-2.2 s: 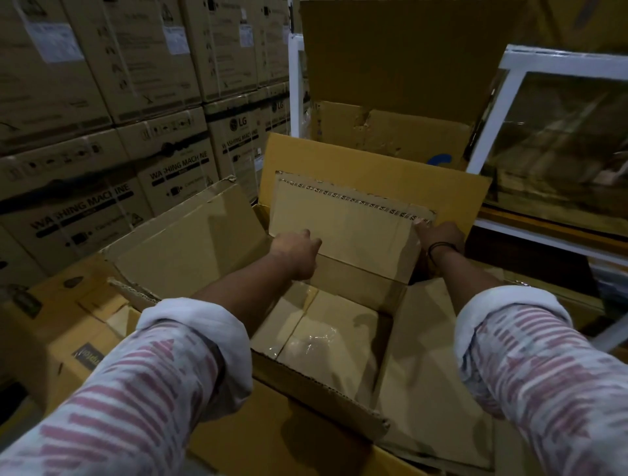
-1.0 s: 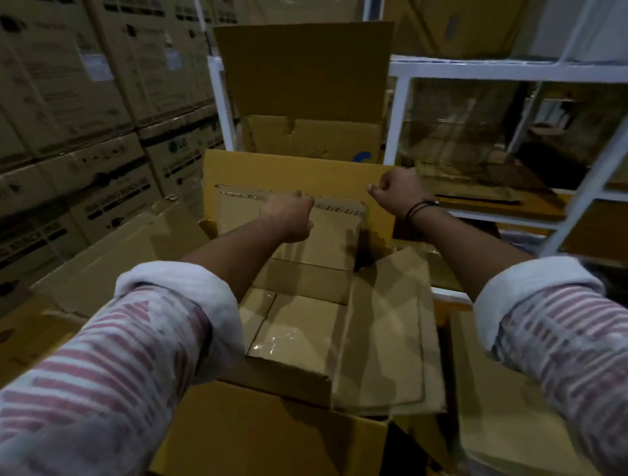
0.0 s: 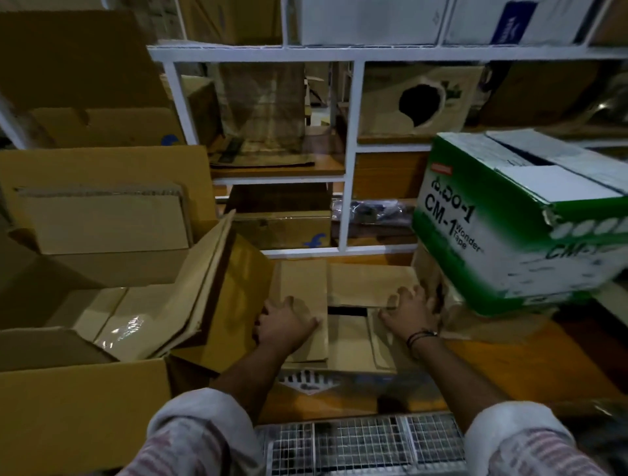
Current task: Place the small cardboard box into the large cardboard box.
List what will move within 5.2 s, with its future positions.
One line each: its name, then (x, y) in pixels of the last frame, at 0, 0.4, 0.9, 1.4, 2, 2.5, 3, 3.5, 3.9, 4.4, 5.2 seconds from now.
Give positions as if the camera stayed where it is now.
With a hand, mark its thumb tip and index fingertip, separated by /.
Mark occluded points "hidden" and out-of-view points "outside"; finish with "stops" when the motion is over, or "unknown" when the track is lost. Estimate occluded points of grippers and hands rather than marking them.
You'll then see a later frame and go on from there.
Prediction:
small brown cardboard box with hazard label: (343, 324) (345, 325) (357, 289) (347, 228) (209, 185) (98, 215) (98, 271) (112, 296) (117, 304) (108, 313) (121, 320)
left hand: (322, 318)/(289, 299) (333, 327)/(291, 302) (345, 278)/(301, 255) (336, 195)/(287, 162) (99, 154)/(71, 118) outside outside outside/(15, 261) (4, 318)/(24, 314) outside (25, 263)/(29, 261)
right hand: (378, 312)/(399, 298) (375, 322)/(396, 309) (384, 271)/(408, 263) (381, 206)/(411, 203) (183, 163)/(240, 157) (9, 191)/(88, 182) (32, 264)/(87, 242) (44, 275)/(71, 260) (59, 289)/(73, 279) (56, 299)/(70, 290) (86, 283)/(77, 280)

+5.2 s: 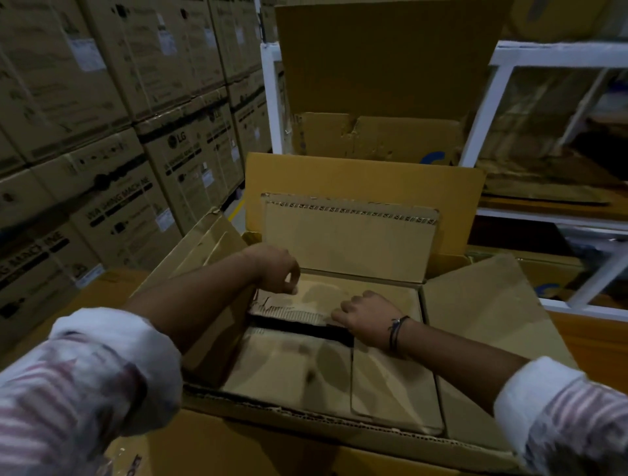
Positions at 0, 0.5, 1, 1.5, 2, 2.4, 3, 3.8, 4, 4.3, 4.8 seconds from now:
small brown cardboard box with hazard label: (324, 343) (319, 337) (322, 336) (327, 342) (331, 338) (333, 335) (325, 339) (327, 341) (333, 342) (329, 341) (327, 336)
left hand: (300, 289)/(294, 283) (337, 260)/(323, 263) (332, 298)/(321, 298) (325, 342)/(324, 324) (319, 351)/(322, 333) (325, 336)/(318, 330) (321, 353)/(308, 360) (322, 355)/(318, 345) (307, 358)/(317, 337) (314, 351)/(321, 323) (322, 302)/(319, 268)
right hand: (352, 321)/(339, 313) (362, 263)/(354, 241) (356, 285)/(349, 266) (348, 332)/(364, 325) (397, 282)/(397, 283) (437, 277)/(429, 279) (414, 282)/(414, 284) (386, 326)/(383, 323) (388, 355)/(389, 350) (384, 354)/(389, 344) (342, 408)/(334, 363)

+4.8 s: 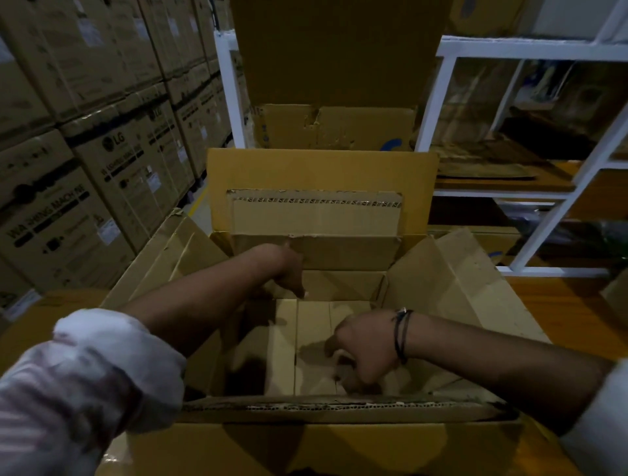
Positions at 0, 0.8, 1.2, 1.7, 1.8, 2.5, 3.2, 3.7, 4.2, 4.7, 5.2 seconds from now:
left hand: (304, 292)/(296, 260) (267, 262)/(246, 245) (266, 260)/(247, 246) (264, 265)/(247, 248) (264, 264)/(247, 249) (278, 280)/(272, 282) (283, 330)/(285, 315) (287, 329)/(275, 341) (278, 395)/(244, 392) (286, 401)/(228, 397) (281, 402)/(227, 398)
right hand: (341, 388)/(325, 349) (364, 242)/(381, 248) (388, 240)/(387, 256) (387, 239)/(388, 256) (387, 238)/(385, 257) (375, 233)/(380, 241) (335, 319)/(339, 316) (324, 333)/(344, 344) (341, 390)/(380, 384) (359, 400)/(387, 407) (361, 408)/(380, 391)

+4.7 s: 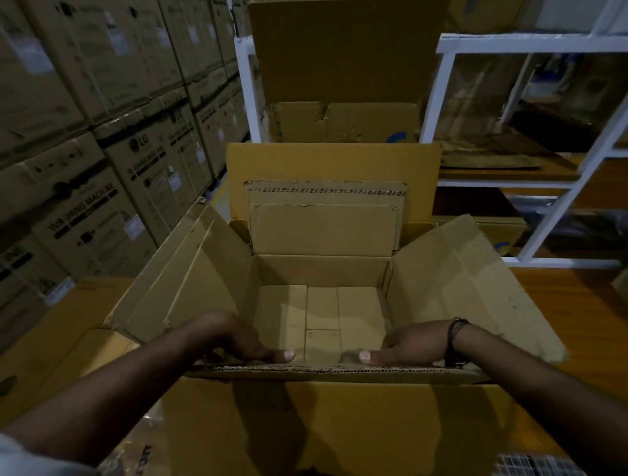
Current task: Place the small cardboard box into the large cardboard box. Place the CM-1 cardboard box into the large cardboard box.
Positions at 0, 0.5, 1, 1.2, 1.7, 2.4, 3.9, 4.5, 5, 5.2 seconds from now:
left hand: (295, 356)/(245, 359) (291, 358)/(245, 359) (310, 354)/(300, 308) (311, 349)/(311, 303) (317, 303)/(313, 268) (340, 261)/(336, 230) outside outside outside outside
right hand: (358, 354)/(386, 368) (360, 360)/(380, 354) (359, 353)/(366, 316) (358, 354)/(360, 305) (359, 321)/(362, 278) (356, 279)/(366, 246) outside outside outside outside

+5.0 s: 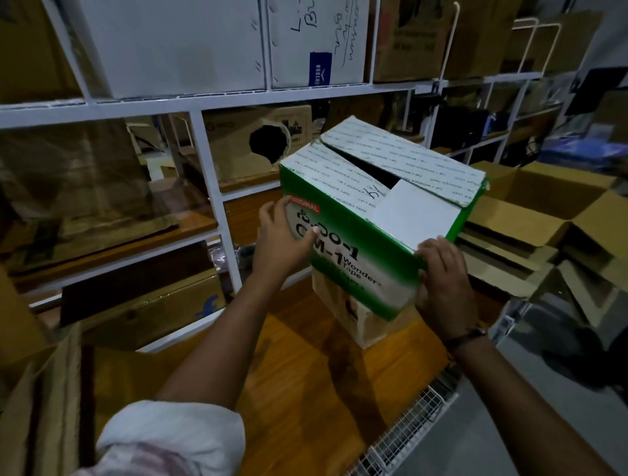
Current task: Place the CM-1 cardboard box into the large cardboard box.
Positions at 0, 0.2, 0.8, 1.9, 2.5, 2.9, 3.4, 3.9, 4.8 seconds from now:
green and white CM-1 cardboard box: (378, 216) (384, 215) (397, 215) (344, 299) (299, 228) outside hidden hidden hidden
left hand: (318, 227)/(291, 197) (317, 225)/(286, 182) (320, 231)/(310, 171) (283, 335)/(233, 298) (153, 260)/(36, 153) unknown
right hand: (432, 276)/(419, 254) (449, 280)/(433, 266) (433, 279)/(424, 265) (373, 283)/(401, 225) (332, 219)/(386, 155) (149, 246)/(252, 145) unknown

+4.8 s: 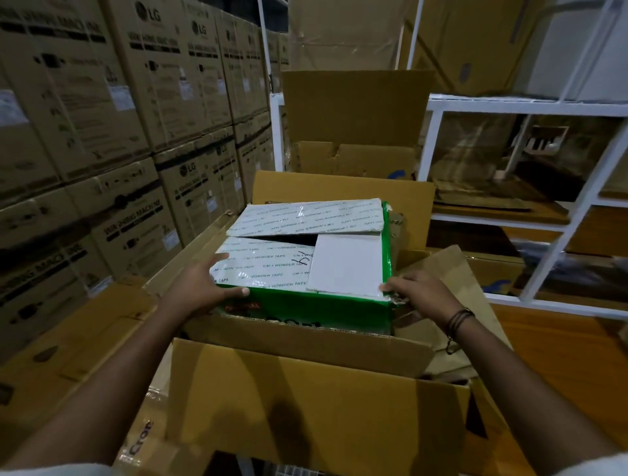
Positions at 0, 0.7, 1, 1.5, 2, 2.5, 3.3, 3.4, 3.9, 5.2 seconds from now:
green and white CM-1 cardboard box: (304, 270) (324, 278) (329, 280) (319, 278) (316, 280) (317, 274) (315, 272) (312, 271) (317, 274) (320, 271)
left hand: (248, 290)/(229, 255) (268, 287)/(250, 265) (293, 268)/(254, 280) (321, 273)/(309, 258) (320, 271)/(304, 235) (319, 270)/(304, 236) (311, 268)/(306, 247) (311, 269)/(307, 248) (311, 269)/(308, 252) (309, 301)/(312, 293)
right hand: (379, 288)/(387, 292) (382, 281)/(405, 307) (383, 287)/(407, 305) (368, 278)/(374, 272) (342, 246)/(349, 222) (333, 231)/(349, 224) (344, 246)/(349, 253) (360, 231)/(366, 237) (421, 243)/(420, 247) (300, 314)/(304, 296)

